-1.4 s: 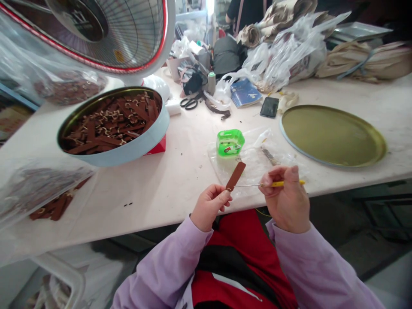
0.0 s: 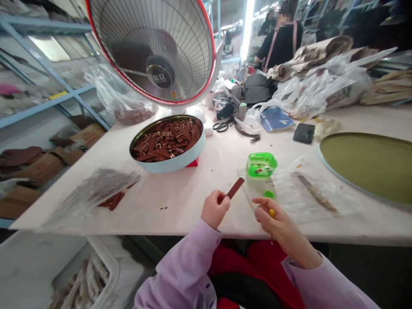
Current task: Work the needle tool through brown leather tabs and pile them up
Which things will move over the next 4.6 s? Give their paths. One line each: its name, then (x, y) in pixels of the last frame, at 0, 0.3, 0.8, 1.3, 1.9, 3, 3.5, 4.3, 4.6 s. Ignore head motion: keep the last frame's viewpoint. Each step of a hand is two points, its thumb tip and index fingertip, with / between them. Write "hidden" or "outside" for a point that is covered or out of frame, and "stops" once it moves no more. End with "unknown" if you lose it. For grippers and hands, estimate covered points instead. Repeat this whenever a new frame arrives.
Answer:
yellow-handled needle tool: (272, 214) (279, 211) (278, 215) (285, 235) (283, 234) (292, 235) (291, 232) (299, 252) (292, 259)
brown leather tab: (235, 188) (223, 190) stops
brown leather tab: hidden hidden hidden hidden (204, 142) (285, 216) (277, 213) (292, 233) (290, 240)
left hand: (229, 201)/(229, 203) (209, 177)/(207, 176) (180, 138)/(179, 138) (179, 136)/(180, 138) (187, 149)/(188, 148) (272, 237)/(264, 242) (273, 241)/(266, 241) (271, 239)/(257, 238) (271, 238)/(258, 240)
right hand: (256, 207)/(253, 203) (263, 203)/(258, 202) (261, 206)/(255, 210) (262, 226)/(256, 227) (260, 223)/(251, 220) (267, 226)/(271, 234) (269, 227)/(274, 234) (273, 236)/(271, 244) (269, 238)/(265, 236)

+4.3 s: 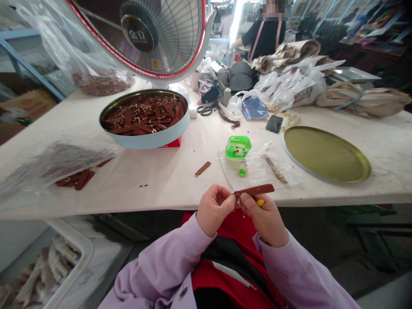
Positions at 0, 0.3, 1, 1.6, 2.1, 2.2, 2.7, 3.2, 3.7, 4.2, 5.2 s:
yellow-handled needle tool: (259, 203) (254, 210) (260, 200) (254, 203) (251, 199) (249, 200) (267, 171) (265, 168) (269, 180) (255, 199) (249, 184)
brown leather tab: (256, 191) (255, 197) (252, 185) (255, 188) (250, 189) (248, 189) (231, 177) (231, 173) (243, 177) (244, 179) (201, 163)
left hand: (240, 196)/(229, 198) (241, 196)/(231, 200) (240, 201)/(228, 204) (242, 199)/(233, 200) (237, 198)/(231, 197) (235, 197)/(234, 196) (226, 182)/(225, 184) (229, 175)/(227, 178) (237, 185)/(234, 187) (237, 193)/(231, 192) (169, 119)/(168, 117)
right hand: (242, 194)/(240, 202) (239, 198)/(236, 198) (244, 192)/(245, 202) (237, 195)/(238, 201) (233, 194)/(234, 199) (234, 193)/(233, 198) (275, 160)/(261, 165) (275, 160)/(263, 165) (287, 165)/(268, 172) (238, 192)/(235, 193) (235, 179)/(231, 180)

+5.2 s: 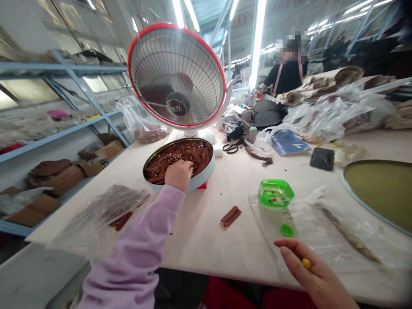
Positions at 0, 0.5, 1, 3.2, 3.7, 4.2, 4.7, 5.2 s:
yellow-handled needle tool: (306, 264) (307, 263) outside outside (409, 294) outside outside outside
brown leather tab: hidden hidden hidden hidden hidden outside outside (310, 274)
right hand: (280, 250)/(275, 247) (279, 254)/(277, 252) (312, 295)/(315, 305) (383, 263)/(378, 278) (367, 262)/(363, 273) outside outside (295, 298)/(294, 304)

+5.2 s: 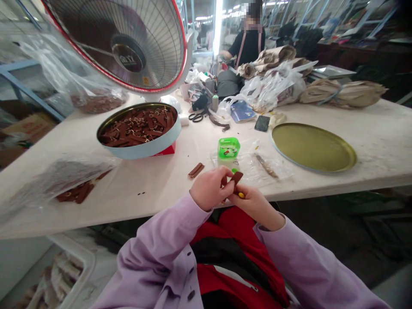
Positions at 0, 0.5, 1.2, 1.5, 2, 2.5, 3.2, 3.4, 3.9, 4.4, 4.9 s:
yellow-handled needle tool: (241, 196) (242, 185) (248, 190) (247, 196) (245, 199) (251, 190) (246, 193) (247, 194) (252, 183) (250, 166) (260, 169)
brown leather tab: (236, 179) (236, 170) (241, 179) (240, 183) (239, 184) (244, 175) (242, 178) (239, 180) (229, 173) (222, 160) (225, 165)
left hand: (229, 184)/(230, 178) (227, 189)/(224, 194) (232, 201)/(233, 203) (235, 202)/(227, 200) (219, 186)/(214, 187) (238, 196)/(234, 199) (233, 191)/(229, 195) (233, 192)/(227, 195) (223, 185)/(221, 189) (217, 173)/(214, 177) (221, 178)/(219, 184)
right hand: (227, 194)/(227, 198) (227, 182)/(228, 186) (233, 188)/(236, 194) (232, 193)/(233, 198) (228, 195)/(228, 199) (233, 184)/(232, 188) (231, 187)/(231, 193) (233, 187)/(234, 197) (255, 168)/(246, 174) (254, 156)/(247, 163) (271, 155)/(258, 163)

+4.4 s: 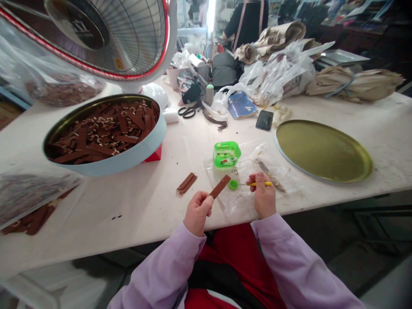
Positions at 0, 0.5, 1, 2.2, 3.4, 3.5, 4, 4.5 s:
yellow-handled needle tool: (255, 185) (276, 205) (285, 248) (240, 204) (244, 240) (243, 239) (246, 250) (239, 243)
brown leather tab: (220, 186) (225, 190) (235, 205) (188, 184) stops
brown leather tab: hidden hidden hidden hidden (107, 141) (141, 184) (231, 222) (227, 216)
left hand: (213, 198)/(209, 202) (220, 211)/(216, 215) (223, 238)/(220, 241) (183, 192)/(183, 194) (111, 147)/(120, 144) (152, 195)/(157, 188) (220, 263)/(212, 262) (215, 247)/(211, 252)
right hand: (261, 173)/(251, 179) (295, 188)/(272, 195) (325, 231)/(285, 233) (221, 200)/(219, 197) (219, 232)/(214, 226) (218, 238)/(210, 226) (223, 242)/(225, 248) (214, 237)/(220, 243)

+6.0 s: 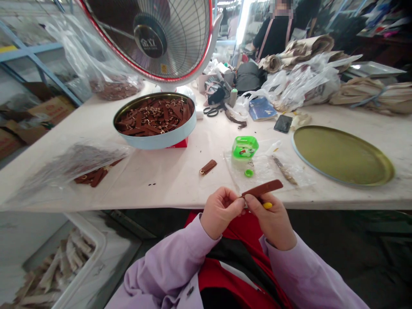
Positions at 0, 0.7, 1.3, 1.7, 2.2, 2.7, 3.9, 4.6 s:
yellow-handled needle tool: (267, 206) (268, 179) (268, 168) (283, 173) (290, 195) (255, 196) (246, 189) (251, 203)
brown leather tab: (263, 189) (246, 177) (239, 168) (247, 169) (250, 176) (253, 189) (199, 164) (199, 164)
left hand: (249, 199)/(237, 203) (237, 186)/(236, 188) (234, 175)/(233, 178) (243, 179)/(239, 183) (242, 190)/(238, 192) (237, 196)/(235, 198) (160, 130)/(158, 128) (153, 107)/(157, 108)
right hand: (245, 197)/(242, 201) (256, 172)/(251, 180) (273, 158)/(263, 165) (304, 160)/(281, 167) (285, 178)/(271, 181) (237, 193)/(238, 196) (232, 185)/(226, 185) (230, 197)/(222, 196)

